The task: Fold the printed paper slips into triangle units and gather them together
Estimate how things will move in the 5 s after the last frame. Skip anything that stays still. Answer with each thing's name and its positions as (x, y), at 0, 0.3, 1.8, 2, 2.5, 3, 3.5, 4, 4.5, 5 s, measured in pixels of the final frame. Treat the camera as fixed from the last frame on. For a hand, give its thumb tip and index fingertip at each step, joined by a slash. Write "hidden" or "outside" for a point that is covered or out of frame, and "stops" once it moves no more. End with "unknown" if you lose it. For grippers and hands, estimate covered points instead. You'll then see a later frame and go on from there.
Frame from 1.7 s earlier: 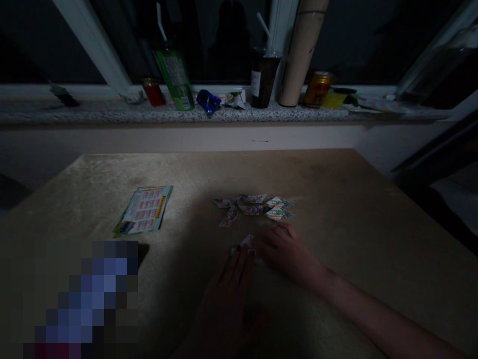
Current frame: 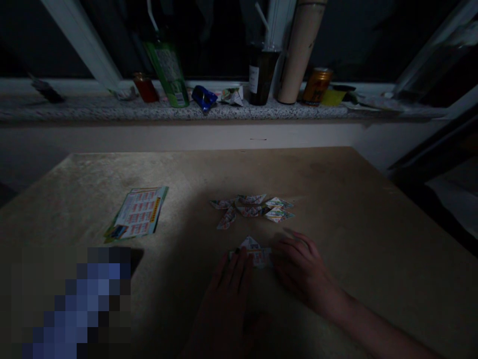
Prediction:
folded printed paper slip: (252, 252) (251, 252) (247, 251) (245, 252) (246, 249) (244, 255) (247, 256) (250, 260) (261, 250) (256, 251)
left hand: (265, 315)/(255, 261) (265, 314)/(255, 260) (251, 313)/(237, 261) (244, 310)/(233, 261) (246, 297)/(245, 258) (238, 283)/(233, 248) (219, 260)/(232, 243) (243, 273)/(238, 244) (249, 260)/(251, 253) (238, 255)/(243, 246)
right hand: (279, 265)/(270, 260) (275, 273)/(261, 260) (258, 291)/(246, 261) (257, 292)/(245, 263) (254, 286)/(244, 262) (257, 280)/(244, 260) (259, 272)/(245, 262) (268, 270)/(255, 263) (272, 252)/(273, 251) (278, 245)/(278, 242)

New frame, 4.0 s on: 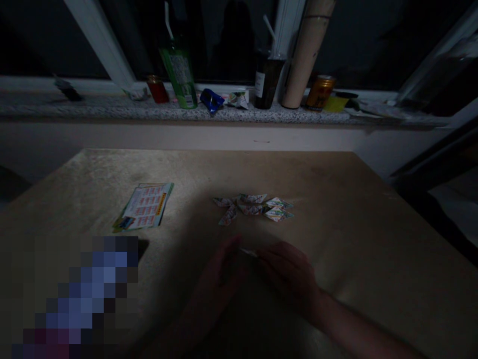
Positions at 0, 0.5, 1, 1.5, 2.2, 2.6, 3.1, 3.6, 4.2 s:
folded printed paper slip: (249, 253) (260, 245) (254, 246) (252, 248) (252, 251) (252, 251) (251, 245) (252, 244) (251, 252)
left hand: (241, 266)/(238, 239) (248, 253)/(250, 247) (238, 249)/(242, 241) (234, 250)/(244, 241) (239, 266)/(248, 249) (239, 265)/(249, 250) (257, 305)/(266, 255) (258, 308)/(265, 253) (246, 248)/(249, 247)
right hand: (265, 263)/(254, 256) (270, 247)/(271, 246) (276, 240)/(276, 238) (268, 248)/(263, 242) (266, 253)/(257, 251) (267, 252)/(258, 248) (268, 250)/(260, 243) (269, 250)/(264, 237) (268, 246)/(270, 236)

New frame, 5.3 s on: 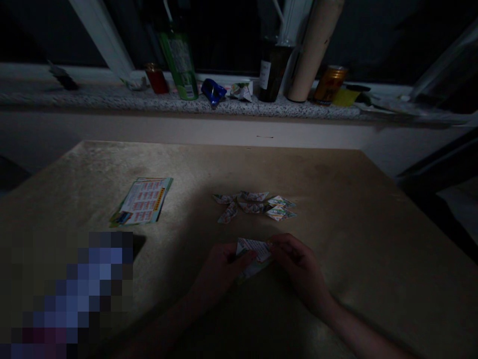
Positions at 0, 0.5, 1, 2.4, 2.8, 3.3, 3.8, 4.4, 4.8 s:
folded printed paper slip: (253, 255) (250, 261) (250, 261) (256, 251) (256, 251) (255, 248) (256, 246) (259, 252) (267, 272)
left hand: (258, 252)/(258, 261) (256, 251)/(256, 262) (255, 256)/(251, 269) (246, 245)/(244, 264) (247, 245)/(243, 266) (243, 242)/(246, 255) (241, 241)/(243, 260) (244, 244)/(245, 264) (254, 257)/(248, 277)
right hand: (269, 246)/(269, 245) (268, 255)/(264, 250) (265, 253)/(267, 254) (267, 257)/(282, 276) (268, 254)/(280, 272) (267, 251)/(277, 274) (267, 249)/(273, 272) unknown

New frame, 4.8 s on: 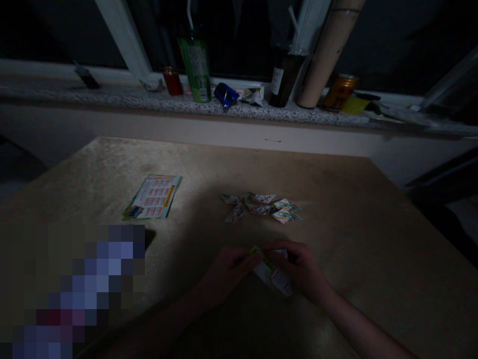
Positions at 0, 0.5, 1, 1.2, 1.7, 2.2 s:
folded printed paper slip: (273, 271) (273, 280) (266, 284) (267, 283) (267, 277) (270, 271)
left hand: (260, 256)/(254, 276) (258, 257)/(262, 268) (250, 250)/(252, 256) (252, 250)/(254, 258) (257, 257)/(256, 278) (264, 262)/(263, 271)
right hand: (265, 254)/(260, 254) (266, 259)/(257, 255) (264, 269)/(251, 259) (265, 266)/(253, 260) (262, 258)/(259, 261) (267, 254)/(266, 258)

